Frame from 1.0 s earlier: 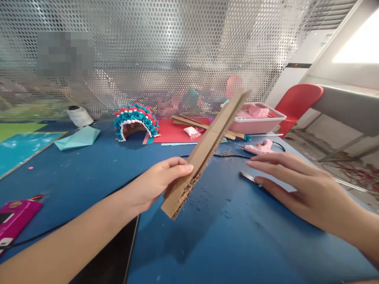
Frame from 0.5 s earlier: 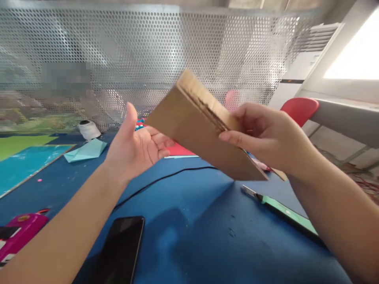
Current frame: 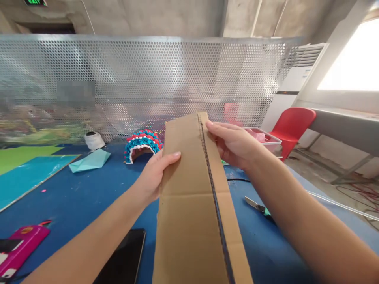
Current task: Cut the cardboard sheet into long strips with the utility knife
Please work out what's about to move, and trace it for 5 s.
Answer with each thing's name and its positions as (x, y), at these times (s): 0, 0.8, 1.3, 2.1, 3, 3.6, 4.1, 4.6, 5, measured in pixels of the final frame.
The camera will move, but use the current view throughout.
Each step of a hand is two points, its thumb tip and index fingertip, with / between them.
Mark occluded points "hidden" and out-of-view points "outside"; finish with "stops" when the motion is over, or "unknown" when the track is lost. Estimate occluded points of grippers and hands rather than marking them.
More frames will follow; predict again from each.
wide cardboard sheet: (188, 201) (190, 204) (206, 219) (196, 216) (193, 218) (190, 218) (188, 221) stops
long cardboard strip: (224, 201) (223, 203) (229, 212) (216, 208) (215, 209) (210, 206) (207, 205) (203, 191) (202, 185)
left hand: (184, 155)/(187, 148) (186, 157)/(190, 158) (194, 144)/(193, 149) (188, 146)/(185, 152) (184, 148)/(181, 153) (181, 148)/(180, 153) (180, 147)/(178, 153) (185, 150)/(183, 154) (184, 149)/(181, 156)
right hand: (203, 124)/(199, 132) (202, 136)/(200, 136) (192, 147)/(192, 149) (186, 158)/(184, 157) (182, 163)/(184, 164) (181, 167)/(181, 167) (181, 170)/(181, 170) (188, 171)/(195, 174) (193, 168)/(198, 173)

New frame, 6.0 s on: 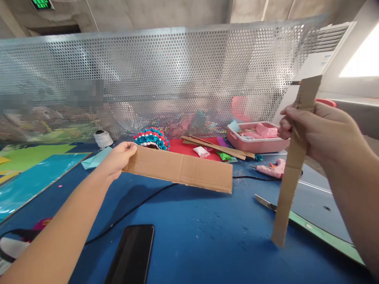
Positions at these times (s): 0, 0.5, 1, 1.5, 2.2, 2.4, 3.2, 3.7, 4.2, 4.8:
wide cardboard sheet: (179, 169) (184, 122) (195, 120) (196, 123) (198, 131) stops
long cardboard strip: (293, 166) (291, 167) (290, 165) (274, 169) (255, 201) (250, 220) (227, 233) (239, 195) (231, 179) (223, 163)
left hand: (143, 145)/(137, 148) (133, 116)/(132, 113) (169, 108)/(164, 105) unknown
right hand: (282, 114)/(285, 116) (283, 107)/(289, 116) (285, 104)/(289, 114) (258, 121)/(255, 120) (218, 163)/(221, 165) (207, 171)/(209, 175) (211, 187)/(219, 193) (231, 132)/(230, 127) (211, 148)/(212, 144) (221, 144)/(217, 148)

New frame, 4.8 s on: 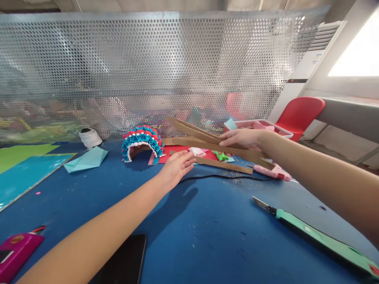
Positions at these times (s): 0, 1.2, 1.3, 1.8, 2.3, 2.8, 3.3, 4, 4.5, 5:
long cardboard strip: (220, 165) (222, 205) (222, 206) (223, 204) (211, 192) (187, 173) (191, 178) stops
long cardboard strip: (213, 140) (204, 174) (203, 174) (198, 172) (203, 167) (207, 168) stops
long cardboard strip: (219, 148) (219, 192) (220, 193) (219, 193) (217, 194) (213, 181) (205, 208) (213, 207) (214, 208) (208, 184)
left hand: (191, 154)/(189, 153) (186, 180)/(183, 174) (186, 180)/(184, 174) (186, 181)/(184, 176) (183, 179)/(182, 175) (148, 157)/(162, 158) (162, 165)/(152, 151) (170, 205)/(172, 211) (170, 205)/(170, 211) (171, 194)/(175, 191)
right hand: (218, 145)/(214, 149) (210, 194)/(209, 188) (210, 193)/(210, 188) (206, 179)/(212, 183) (206, 169)/(207, 167) (210, 182)/(212, 181) (212, 212)/(215, 208) (258, 203)/(261, 205) (266, 209)/(269, 212) (238, 175)/(237, 179)

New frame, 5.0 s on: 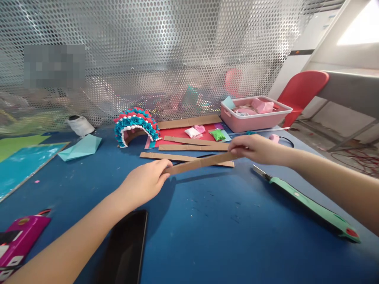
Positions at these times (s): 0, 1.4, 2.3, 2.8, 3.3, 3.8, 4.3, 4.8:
long cardboard strip: (184, 158) (184, 158) (184, 157) (174, 161) (188, 197) (196, 195) (198, 196) (197, 193)
long cardboard strip: (203, 163) (210, 173) (210, 176) (197, 173) (197, 173) (197, 173) (199, 175) (198, 147)
left hand: (166, 174)/(170, 171) (167, 176)/(169, 174) (167, 179)/(168, 180) (134, 135)/(147, 146) (162, 181)/(161, 175) (158, 205)/(160, 194) (170, 197)/(167, 194) (169, 214)/(168, 198)
right hand: (232, 152)/(231, 156) (221, 151)/(222, 149) (206, 162)/(209, 159) (223, 172)/(220, 173) (231, 188)/(225, 190) (240, 169)/(238, 171) (227, 174)/(221, 173) (221, 145)/(219, 146)

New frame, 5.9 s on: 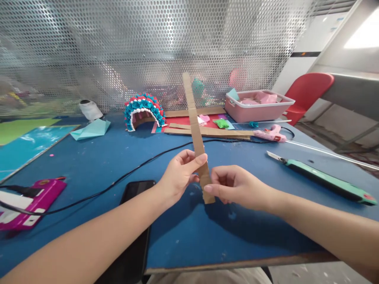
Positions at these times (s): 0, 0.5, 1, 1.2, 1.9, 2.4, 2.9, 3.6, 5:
long cardboard strip: (197, 138) (206, 140) (207, 136) (206, 138) (211, 137) (218, 149) (214, 140) (216, 150) (219, 162)
left hand: (210, 154)/(198, 162) (219, 159)/(211, 174) (224, 169)/(220, 180) (223, 167)/(222, 180) (223, 171)/(221, 187) (221, 174)/(223, 188) (220, 174)/(219, 191) (219, 173)/(214, 183) (218, 175)/(228, 191)
right hand: (204, 191)/(220, 193) (214, 171)/(213, 186) (218, 171)/(225, 183) (216, 169)/(220, 177) (217, 174)/(221, 187) (217, 171)/(221, 185) (215, 171)/(220, 183) (215, 176)/(227, 188) (218, 172)/(218, 180)

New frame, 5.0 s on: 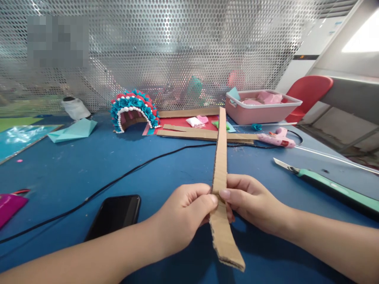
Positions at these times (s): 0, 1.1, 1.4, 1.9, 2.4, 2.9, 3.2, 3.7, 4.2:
long cardboard strip: (220, 177) (219, 186) (220, 187) (220, 187) (214, 186) (216, 185) (219, 189) stops
left hand: (218, 197)/(233, 223) (221, 195)/(233, 227) (230, 198)/(225, 215) (224, 195)/(217, 217) (226, 194)/(219, 205) (221, 189)/(214, 209) (226, 194)/(216, 209) (225, 194)/(215, 211) (218, 195)/(213, 209)
right hand: (218, 193)/(218, 202) (220, 191)/(226, 208) (218, 196)/(225, 209) (220, 204)/(229, 215) (214, 192)/(216, 204) (215, 188)/(219, 201) (215, 197)/(221, 213) (217, 190)/(218, 203) (215, 193)/(219, 203)

